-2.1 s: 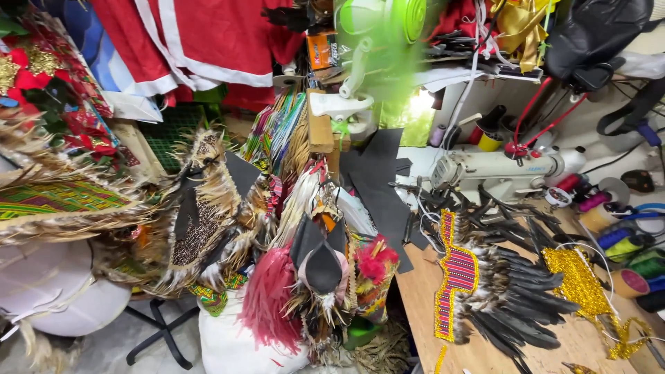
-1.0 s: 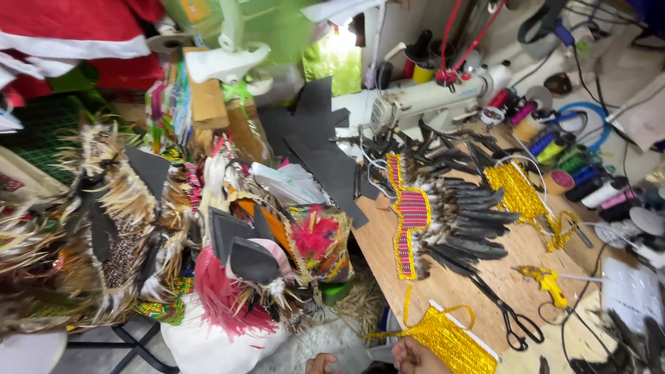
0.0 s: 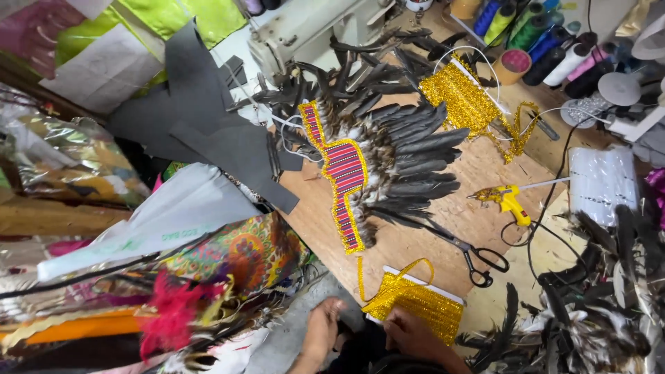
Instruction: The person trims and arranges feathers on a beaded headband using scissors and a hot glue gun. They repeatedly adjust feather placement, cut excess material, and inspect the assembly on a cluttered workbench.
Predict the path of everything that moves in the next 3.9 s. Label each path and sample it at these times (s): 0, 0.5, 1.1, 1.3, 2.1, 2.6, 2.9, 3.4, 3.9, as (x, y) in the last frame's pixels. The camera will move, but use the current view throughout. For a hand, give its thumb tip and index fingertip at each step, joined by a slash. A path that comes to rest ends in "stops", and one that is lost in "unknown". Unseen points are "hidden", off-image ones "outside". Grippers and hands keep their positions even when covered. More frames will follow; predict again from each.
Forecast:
feather headdress with red striped, gold-trimmed band: (359, 164) (359, 164) (359, 164) (359, 164) (372, 143) (468, 145) (591, 144) (573, 179) (559, 164)
left hand: (341, 302)/(344, 310) (318, 175)/(319, 169) (259, 141)/(250, 137) (298, 143)/(299, 152) (356, 150)/(349, 163) (474, 205)/(467, 198) (438, 239)/(440, 230) (367, 167)/(366, 150) (420, 197)/(389, 145)
right hand: (385, 324)/(390, 332) (461, 295)/(463, 296) (435, 331)/(441, 325) (434, 329)/(441, 325) (449, 305)/(445, 308) (525, 239)/(484, 204) (651, 247)/(622, 230) (636, 272)/(605, 271) (620, 270)/(584, 261)

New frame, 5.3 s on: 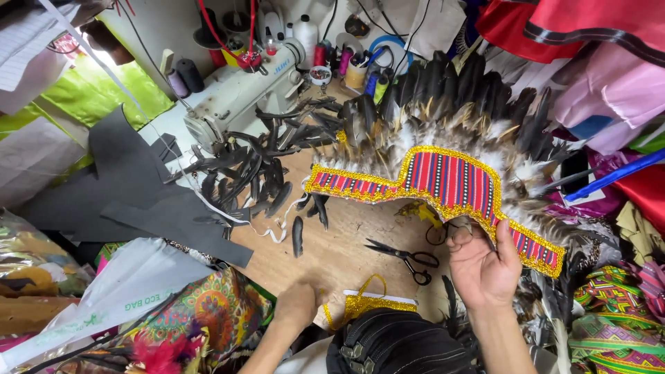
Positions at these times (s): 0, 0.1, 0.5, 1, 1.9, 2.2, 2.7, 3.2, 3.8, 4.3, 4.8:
feather headdress with red striped, gold-trimmed band: (453, 168) (447, 168) (415, 182) (422, 176) (304, 196) (344, 199) (415, 199) (403, 205) (337, 231) (321, 236) (312, 226)
small dark thread snips: (433, 154) (433, 154) (433, 154) (433, 154) (433, 154) (433, 154) (433, 154) (433, 154) (433, 154) (433, 154) (421, 167)
left hand: (321, 298)/(321, 300) (343, 281)/(342, 282) (389, 228)/(392, 225) (336, 272)/(331, 289) (265, 235)/(273, 220) (302, 227)/(311, 220) (379, 210)/(381, 209) (361, 218)/(373, 214) (286, 241)/(290, 250) (276, 250)/(288, 253) (269, 234)/(287, 241)
right hand: (503, 221)/(489, 224) (496, 222)/(476, 217) (468, 229)/(440, 228) (472, 224)/(451, 213) (404, 313)/(405, 318) (377, 353)/(369, 354) outside outside (462, 300)/(459, 295) (426, 171)/(420, 168) (431, 157)/(434, 154)

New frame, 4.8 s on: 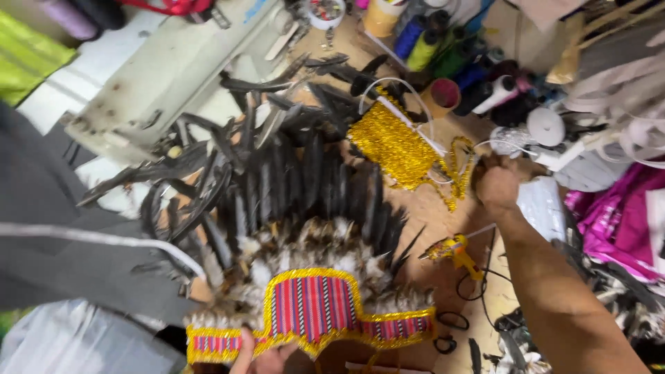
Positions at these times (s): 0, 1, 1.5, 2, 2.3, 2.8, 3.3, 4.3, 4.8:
feather headdress with red striped, gold-trimmed band: (311, 291) (407, 293) outside outside outside outside outside outside outside
small dark thread snips: (471, 202) (426, 373) outside outside outside outside outside outside outside
left hand: (248, 324)/(275, 313) outside/(314, 318) outside outside outside outside outside outside outside
right hand: (479, 168)/(482, 160) outside/(416, 360) outside outside outside outside outside outside outside

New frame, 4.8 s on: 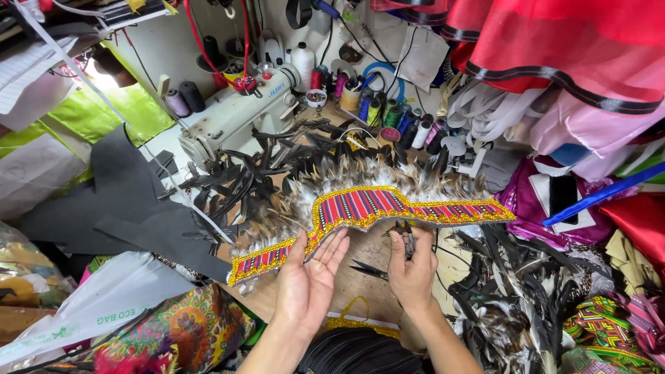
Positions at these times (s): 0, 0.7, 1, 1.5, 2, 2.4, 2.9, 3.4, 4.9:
feather headdress with red striped, gold-trimmed band: (359, 197) (358, 194) (358, 195) (349, 202) (319, 213) (327, 232) (357, 225) (368, 228) (418, 199)
small dark thread snips: (407, 241) (406, 234) (406, 233) (395, 250) hidden hidden hidden hidden hidden
left hand: (303, 233)/(308, 226) (301, 231)/(312, 225) (304, 232)/(318, 223) (297, 234)/(316, 230) (271, 242)/(290, 243) (281, 251)/(298, 255) (302, 235)/(320, 238) (305, 249)/(307, 247) (292, 261)/(301, 256)
right hand: (395, 239)/(402, 238) (394, 236)/(402, 232) (396, 236)/(400, 232) (382, 250)/(388, 248) (437, 299)/(437, 288) (488, 272)/(500, 271) (441, 283)/(440, 275) (476, 266)/(458, 264) (407, 239)/(415, 235)

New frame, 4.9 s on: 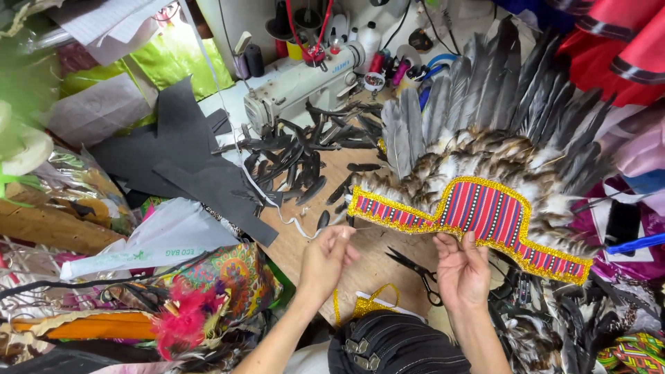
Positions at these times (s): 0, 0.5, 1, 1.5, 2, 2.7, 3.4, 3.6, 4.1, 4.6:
feather headdress with red striped, gold-trimmed band: (485, 197) (480, 196) (495, 195) (504, 186) (491, 185) (480, 195) (499, 200) (495, 202) (514, 199) (457, 192)
left hand: (349, 234)/(357, 232) (362, 229)/(352, 224) (280, 206)/(274, 200) (308, 294)/(318, 283) (325, 264)/(330, 278) (356, 222)/(353, 234) (331, 215)/(332, 220) (357, 226)/(341, 220) (279, 226)/(277, 245) (380, 214)/(404, 209)
right hand: (466, 235)/(473, 233) (465, 239)/(469, 237) (486, 230)/(486, 246) (490, 222)/(495, 229) (478, 224)/(485, 224) (470, 236)/(471, 240) (482, 244)/(482, 235) (481, 243)/(482, 235) (489, 238)/(494, 242) (450, 233)/(454, 232)

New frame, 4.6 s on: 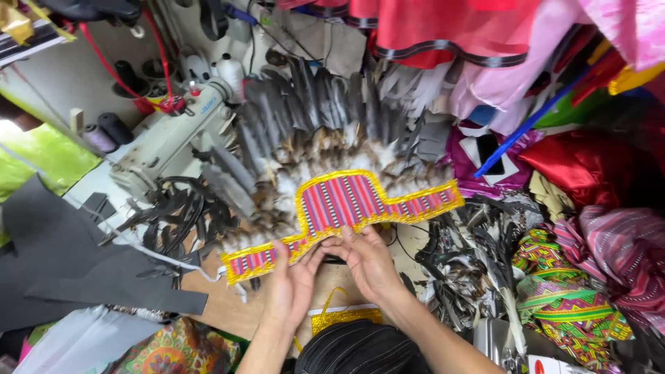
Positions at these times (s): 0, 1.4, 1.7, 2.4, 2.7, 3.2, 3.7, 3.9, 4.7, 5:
feather headdress with red striped, gold-trimmed band: (338, 190) (257, 211) (260, 213) (319, 203) (339, 207) (355, 203) (362, 202) (365, 203) stops
left hand: (276, 241)/(303, 223) (257, 240)/(255, 227) (261, 241)/(260, 237) (241, 245)/(264, 229) (250, 249)/(256, 239) (240, 250)/(254, 244) (250, 249)/(258, 242) (250, 251)/(258, 246) (258, 257)/(251, 235) (261, 259)/(242, 234)
right hand: (347, 228)/(351, 225) (389, 222)/(377, 223) (379, 234)/(370, 231) (380, 233)/(375, 227) (396, 237)/(395, 235) (413, 233)/(411, 231) (422, 234)/(421, 235) stops

